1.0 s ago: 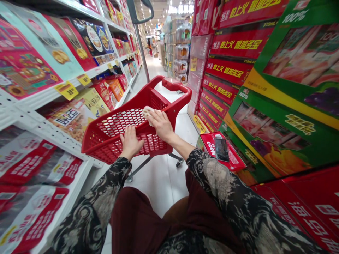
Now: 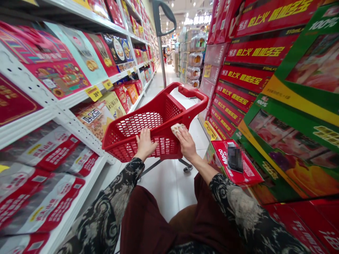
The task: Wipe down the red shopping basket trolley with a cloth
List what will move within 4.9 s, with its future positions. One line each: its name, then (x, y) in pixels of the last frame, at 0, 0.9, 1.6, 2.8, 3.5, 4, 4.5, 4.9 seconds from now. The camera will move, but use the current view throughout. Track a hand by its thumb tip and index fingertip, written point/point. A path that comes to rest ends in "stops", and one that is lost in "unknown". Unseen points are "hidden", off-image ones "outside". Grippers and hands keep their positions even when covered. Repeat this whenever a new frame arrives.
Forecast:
red shopping basket trolley: (158, 128) (158, 128) (160, 129) (162, 129) (163, 128) stops
small white cloth: (177, 129) (167, 116) (177, 102) (167, 118) (173, 114) (171, 120) (175, 116) (184, 110)
left hand: (155, 142)/(150, 128) (157, 142)/(151, 129) (158, 144)/(153, 130) (158, 142)/(154, 129) (160, 142)/(156, 128) (160, 142)/(157, 128) stops
right hand: (182, 138)/(175, 133) (171, 127)/(164, 120) (180, 117)/(173, 109) (171, 128)/(164, 122) (178, 124)/(170, 118) (173, 129)/(166, 124) (177, 127)/(171, 121) (187, 122)/(180, 114)

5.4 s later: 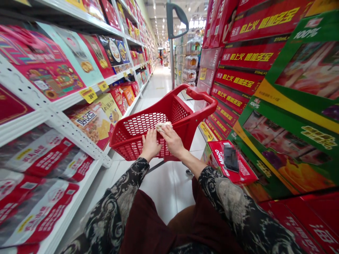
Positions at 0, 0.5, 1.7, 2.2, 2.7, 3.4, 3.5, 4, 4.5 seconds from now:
small white cloth: (162, 127) (165, 127) (174, 126) (175, 120) (189, 119) (192, 111) (190, 109) (169, 115) (168, 120)
right hand: (166, 136)/(159, 131) (168, 138)/(161, 132) (178, 136)/(171, 128) (177, 132)/(171, 124) (190, 130)/(184, 121) (194, 123)/(189, 112) (191, 120)/(185, 111) (173, 126)/(167, 119) (171, 132)/(164, 124)

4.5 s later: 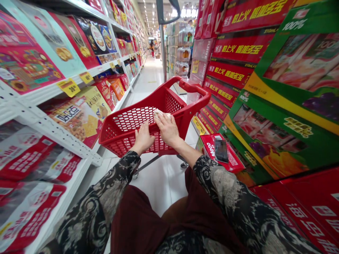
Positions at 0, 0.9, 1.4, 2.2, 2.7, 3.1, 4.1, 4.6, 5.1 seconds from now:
red shopping basket trolley: (156, 123) (156, 122) (156, 121) (156, 122) (156, 121) (154, 120) (147, 121) (150, 123) (150, 122)
small white cloth: (159, 114) (156, 124) (156, 125) (156, 125) (157, 126) (157, 123) (113, 137) (142, 126) (134, 130)
left hand: (153, 135)/(149, 120) (154, 129)/(156, 119) (153, 130)/(156, 121) (155, 121)/(155, 119) (155, 122)/(156, 118) (157, 124)/(157, 120) (114, 140)/(112, 131) (139, 131)/(139, 123) (133, 133)/(132, 125)
right hand: (162, 127)/(154, 119) (177, 122)/(171, 112) (176, 122)/(170, 113) (176, 121)/(171, 113) (176, 121)/(170, 112) (176, 121)/(171, 112) (169, 118)/(163, 112) (169, 121)/(163, 113) (172, 121)/(165, 112)

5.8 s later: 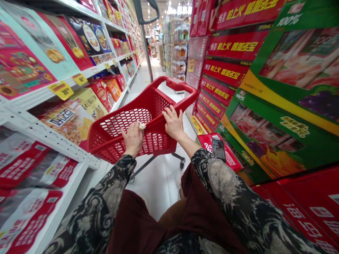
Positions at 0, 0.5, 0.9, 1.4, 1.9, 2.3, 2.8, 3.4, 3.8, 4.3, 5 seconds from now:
small white cloth: (142, 126) (142, 127) (140, 127) (150, 123) (143, 126) (134, 131) (145, 125) (116, 137) (125, 135) (105, 141) (123, 135)
left hand: (141, 130)/(140, 122) (140, 131)/(140, 123) (140, 131)/(140, 122) (148, 128)/(149, 119) (142, 130)/(142, 121) (133, 134)/(133, 125) (143, 129)/(143, 121) (116, 140)/(113, 132) (123, 138)/(122, 130) (106, 145)/(102, 135) (123, 138)/(122, 129)

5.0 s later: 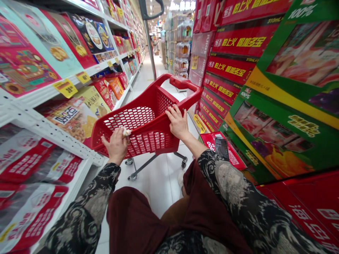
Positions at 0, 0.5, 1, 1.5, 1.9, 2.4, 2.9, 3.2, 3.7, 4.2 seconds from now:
red shopping basket trolley: (150, 121) (149, 123) (148, 122) (148, 123) (147, 123) (145, 124) (141, 124) (142, 125) (147, 127) (148, 122)
small white cloth: (127, 133) (141, 126) (146, 123) (152, 122) (128, 130) (146, 130) (113, 147) (114, 147) (110, 151) (130, 150)
left hand: (126, 136)/(125, 127) (139, 131)/(139, 122) (144, 127)/(144, 119) (149, 127)/(151, 117) (128, 134)/(127, 125) (142, 136)/(144, 127) (110, 152)/(110, 142) (109, 154)/(112, 144) (105, 158)/(107, 146) (128, 156)/(128, 144)
right hand: (173, 122)/(165, 111) (171, 123)/(164, 112) (171, 123)/(163, 112) (170, 123)/(163, 112) (170, 123)/(163, 112) (160, 123)/(154, 113) (159, 123)/(152, 115) (161, 124)/(154, 115) (167, 124)/(159, 116) (154, 143)/(149, 135)

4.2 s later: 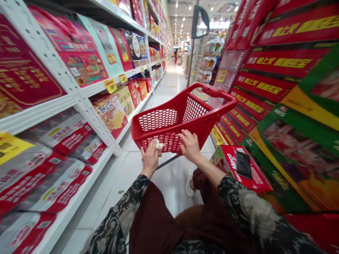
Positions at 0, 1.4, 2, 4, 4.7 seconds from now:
red shopping basket trolley: (180, 123) (175, 118) (182, 118) (182, 118) (186, 118)
small white cloth: (158, 145) (182, 136) (182, 140) (163, 146) (160, 141)
left hand: (157, 150)/(158, 140) (162, 132)/(160, 127) (168, 132)/(169, 128) (159, 128)/(159, 131) (160, 126)/(162, 131)
right hand: (182, 143)/(178, 134) (187, 146)/(182, 135) (187, 150)/(182, 140) (166, 152)/(161, 148) (163, 150)/(158, 147)

